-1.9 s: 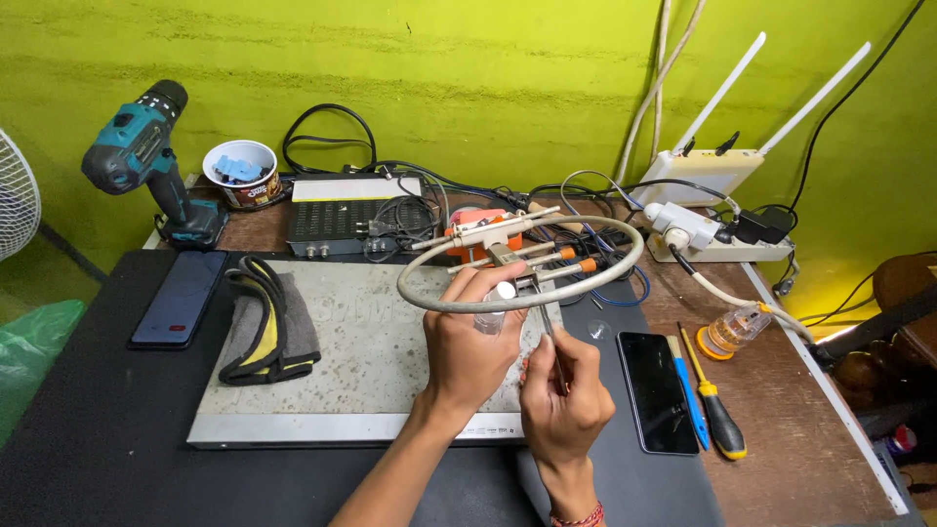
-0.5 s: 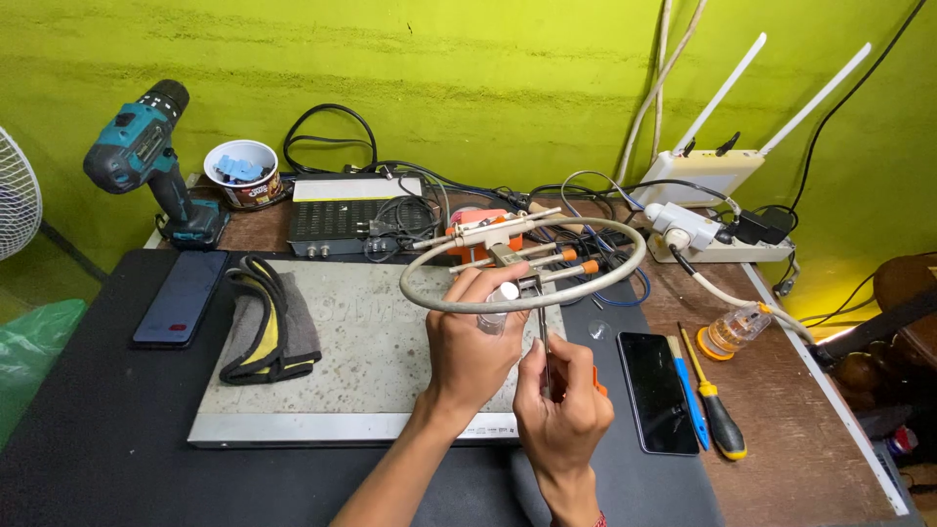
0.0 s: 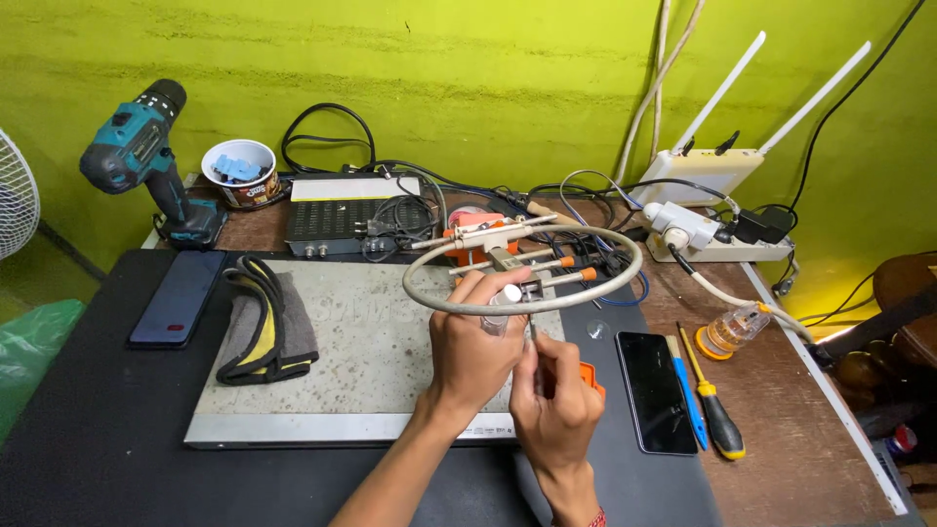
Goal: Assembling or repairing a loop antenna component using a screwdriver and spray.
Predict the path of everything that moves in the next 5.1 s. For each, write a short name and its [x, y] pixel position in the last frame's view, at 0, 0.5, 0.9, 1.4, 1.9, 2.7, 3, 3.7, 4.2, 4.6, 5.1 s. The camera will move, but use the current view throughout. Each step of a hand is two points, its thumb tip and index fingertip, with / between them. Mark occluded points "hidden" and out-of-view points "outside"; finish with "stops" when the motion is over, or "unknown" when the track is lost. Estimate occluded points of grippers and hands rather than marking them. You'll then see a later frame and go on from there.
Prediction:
small clear spray bottle with white nozzle: [499, 309] [505, 310] [498, 308] [492, 307] [475, 305] [473, 310] [468, 305] [474, 310] [478, 311] [490, 319] [490, 329]
metal tweezers: [536, 351] [553, 344] [545, 345] [545, 347] [531, 351] [533, 352] [533, 350] [533, 347] [546, 346] [559, 364] [570, 366]
left hand: [521, 307]/[522, 271] [525, 307]/[528, 272] [521, 305]/[524, 272] [519, 303]/[519, 274] [519, 298]/[505, 271] [511, 302]/[502, 273] [507, 302]/[499, 272] [506, 306]/[503, 277] [513, 305]/[507, 278] [515, 317]/[514, 285] [507, 323]/[515, 294]
right hand: [531, 343]/[542, 340] [544, 341]/[550, 338] [541, 350]/[546, 348] [537, 343]/[544, 336] [520, 345]/[526, 332] [521, 344]/[530, 335] [527, 352]/[534, 346] [522, 340]/[528, 332] [535, 342]/[544, 329] [545, 350]/[553, 347] [558, 360]/[564, 354]

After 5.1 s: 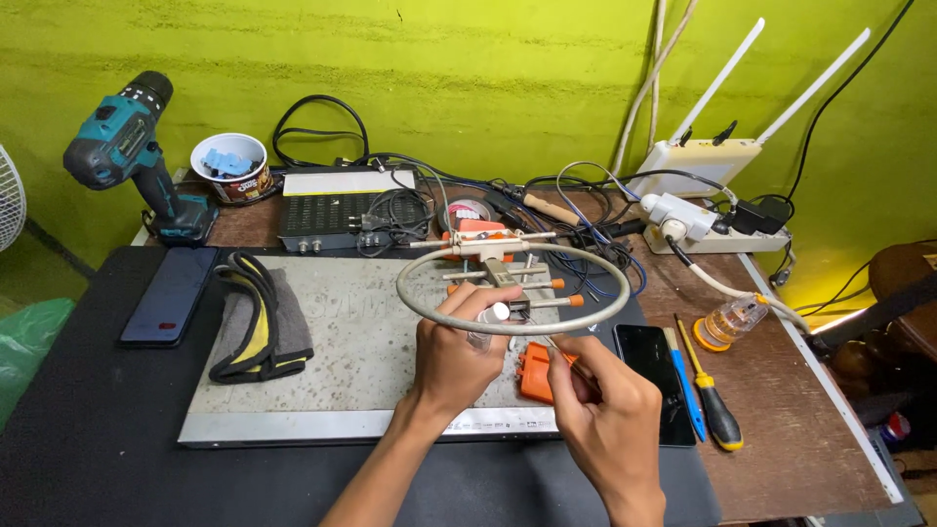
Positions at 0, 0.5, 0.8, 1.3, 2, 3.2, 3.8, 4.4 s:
loop antenna with orange base: [498, 272] [496, 275] [496, 277] [496, 277] [495, 277] [493, 274] [493, 271] [489, 216]
small clear spray bottle with white nozzle: [488, 325] [486, 326] [487, 329] [485, 326] [485, 328] [483, 321] [483, 318] [446, 244]
metal tweezers: [568, 362] [558, 351] [558, 350] [554, 350] [560, 351] [560, 339] [564, 337] [590, 315]
left hand: [504, 318]/[513, 289] [500, 323]/[514, 292] [500, 325]/[514, 296] [499, 324]/[511, 293] [503, 322]/[512, 293] [501, 319]/[509, 287] [505, 315]/[510, 286] [489, 233]/[478, 201]
right hand: [556, 356]/[563, 350] [558, 354]/[561, 343] [561, 355]/[551, 330] [565, 359]/[562, 339] [568, 359]/[559, 337] [569, 351]/[569, 333] [567, 340]/[572, 324] [590, 338]/[598, 323]

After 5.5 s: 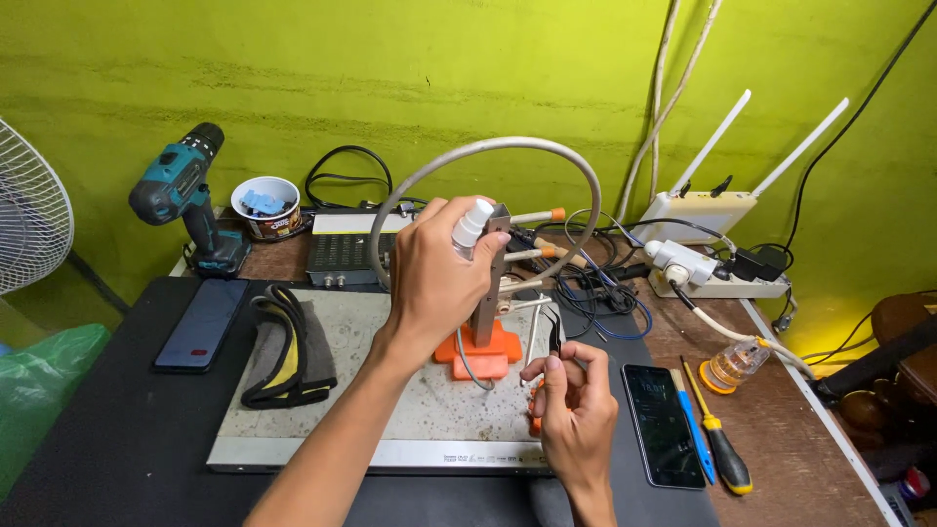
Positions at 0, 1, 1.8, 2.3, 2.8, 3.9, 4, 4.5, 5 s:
loop antenna with orange base: [495, 266] [489, 267] [475, 265] [475, 265] [475, 265] [487, 264] stops
small clear spray bottle with white nozzle: [468, 230] [455, 248] [454, 280] [430, 334] [419, 334] [440, 335] stops
metal tweezers: [556, 343] [569, 346] [545, 346] [526, 352] [511, 354] [501, 346] [500, 346] [498, 348] [492, 359]
left hand: [501, 237]/[485, 207] [486, 239]/[473, 207] [486, 283]/[448, 199] [444, 327]/[444, 303] [442, 324]/[446, 306] [455, 313]/[453, 354] [457, 313]/[456, 351] [458, 312]/[466, 334] [466, 318]/[453, 360]
right hand: [553, 361]/[557, 355] [567, 365]/[571, 359] [543, 368]/[547, 360] [529, 366]/[533, 360] [517, 366]/[521, 361] [501, 362]/[509, 355] [500, 363]/[508, 357] [498, 364]/[506, 358] [491, 366]/[500, 359]

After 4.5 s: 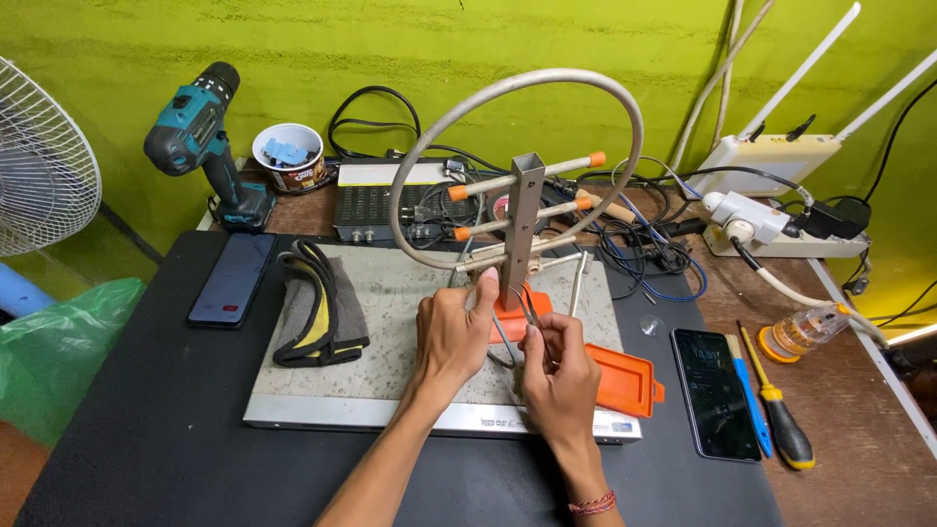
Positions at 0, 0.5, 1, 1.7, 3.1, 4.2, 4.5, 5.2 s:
loop antenna with orange base: [523, 222] [522, 223] [530, 225] [551, 226] [555, 224] stops
small clear spray bottle with white nozzle: [471, 297] [470, 301] [452, 284] [468, 282] stops
left hand: [489, 275]/[497, 297] [498, 282]/[483, 325] [472, 273]/[470, 261] [490, 280]/[490, 265] stops

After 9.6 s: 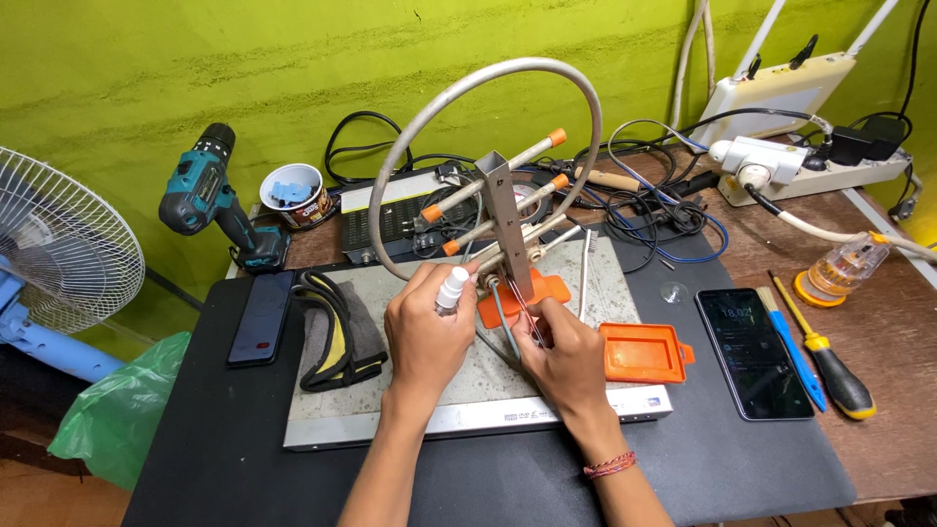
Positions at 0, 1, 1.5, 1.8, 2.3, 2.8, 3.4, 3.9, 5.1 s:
metal tweezers: [527, 312] [526, 313] [523, 311] [524, 311] [522, 305] [523, 304] [521, 301] [521, 302] [519, 293]

